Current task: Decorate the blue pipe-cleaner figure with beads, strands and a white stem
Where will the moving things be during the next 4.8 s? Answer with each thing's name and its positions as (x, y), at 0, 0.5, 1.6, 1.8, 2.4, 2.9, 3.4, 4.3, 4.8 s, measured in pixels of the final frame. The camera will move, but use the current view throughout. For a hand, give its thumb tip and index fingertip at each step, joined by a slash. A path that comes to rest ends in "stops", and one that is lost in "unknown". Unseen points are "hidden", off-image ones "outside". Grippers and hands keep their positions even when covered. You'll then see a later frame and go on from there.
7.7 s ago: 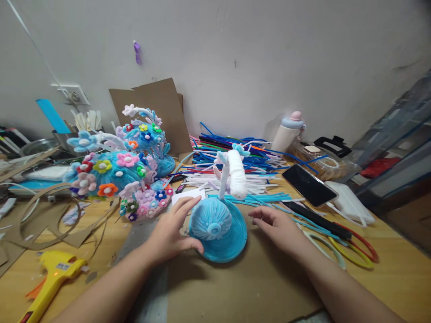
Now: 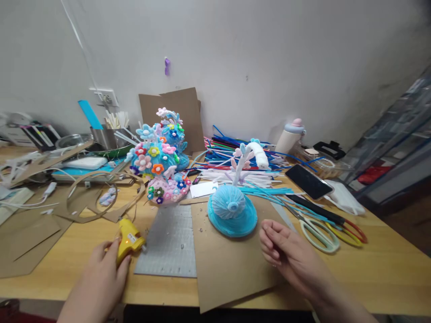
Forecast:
left hand: (125, 251)/(121, 243) (218, 203)/(215, 182) (228, 209)/(224, 193) stops
right hand: (266, 228)/(267, 237) (245, 211)/(247, 216) (246, 215)/(245, 218) (245, 215)/(245, 218) (244, 214)/(244, 218) (244, 214)/(244, 217) (244, 214)/(244, 217) (242, 216)/(243, 213) (242, 214)/(241, 216)

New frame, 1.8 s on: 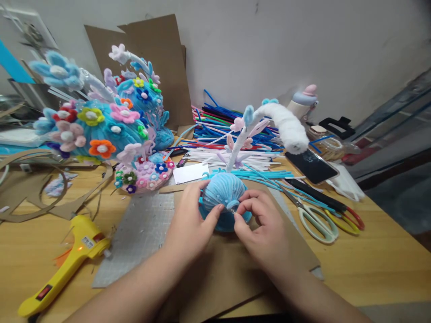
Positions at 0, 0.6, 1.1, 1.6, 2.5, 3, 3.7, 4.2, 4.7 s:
right hand: (241, 213)/(240, 219) (239, 212)/(240, 218) (239, 211)/(239, 217) (238, 211)/(239, 217) (236, 213)/(238, 210) (237, 212)/(235, 216) stops

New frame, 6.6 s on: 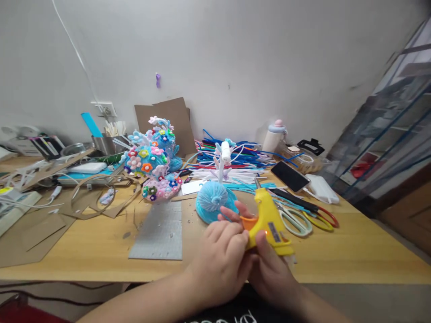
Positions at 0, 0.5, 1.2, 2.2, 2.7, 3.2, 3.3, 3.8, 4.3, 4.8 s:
yellow hot glue gun: (267, 221) (290, 209) (270, 219) (265, 225) (265, 225) (265, 224) (264, 223) (266, 225) (267, 229) (272, 224)
left hand: (246, 256)/(250, 244) (225, 222)/(224, 219) (230, 210)/(223, 217) (228, 213)/(227, 219) (229, 213)/(225, 221) (229, 214)/(226, 220) (228, 214)/(226, 221) (228, 214)/(225, 221) (228, 213)/(225, 221) (224, 209)/(221, 217)
right hand: (258, 230)/(235, 217) (283, 220)/(274, 214) (267, 225)/(258, 232) (262, 229)/(253, 232) unknown

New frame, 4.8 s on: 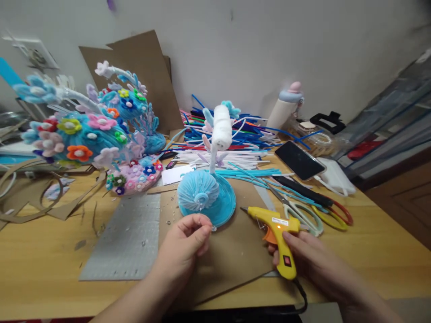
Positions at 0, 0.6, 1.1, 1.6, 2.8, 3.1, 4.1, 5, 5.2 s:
yellow hot glue gun: (278, 233) (277, 248) stops
blue pipe-cleaner dome: (198, 190) (198, 190) (196, 193) (201, 196) (212, 207) (209, 210) (214, 208) stops
clear bead strand: (207, 222) (204, 226) (201, 228) (193, 226) (186, 226) (188, 229) (184, 237) stops
left hand: (214, 224)/(208, 229) (210, 228)/(205, 229) (210, 232)/(205, 235) (200, 234)/(195, 236) (188, 227)/(173, 231) (188, 229)/(169, 234) (186, 238)/(167, 251) stops
right hand: (278, 230)/(269, 241) (238, 190)/(227, 183) (198, 190)/(198, 189) (208, 206)/(212, 193) (220, 218)/(220, 207) (219, 218)/(214, 211) (219, 229)/(225, 206) (218, 231)/(223, 208) (219, 232)/(224, 209)

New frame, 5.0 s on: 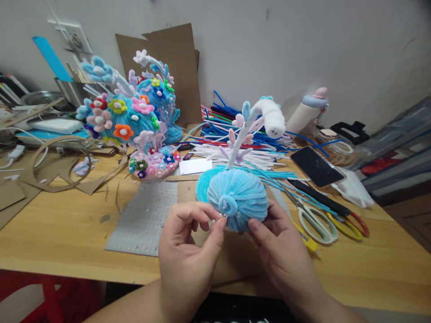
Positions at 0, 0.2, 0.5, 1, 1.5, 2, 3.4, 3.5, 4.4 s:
blue pipe-cleaner dome: (237, 199) (237, 199) (238, 200) (238, 199) (235, 202) (233, 207) stops
clear bead strand: (220, 216) (220, 216) (220, 217) (220, 217) (219, 221) (219, 227) stops
left hand: (219, 218)/(209, 224) (220, 219)/(208, 226) (219, 218)/(207, 225) (217, 219)/(207, 226) (220, 224)/(215, 217) (211, 226)/(221, 227) (211, 225)/(218, 227) stops
right hand: (246, 217)/(248, 198) (247, 217)/(249, 199) (247, 219)/(250, 200) (246, 222)/(253, 198) (249, 218)/(248, 203) (247, 221)/(245, 204) (247, 227)/(248, 208) stops

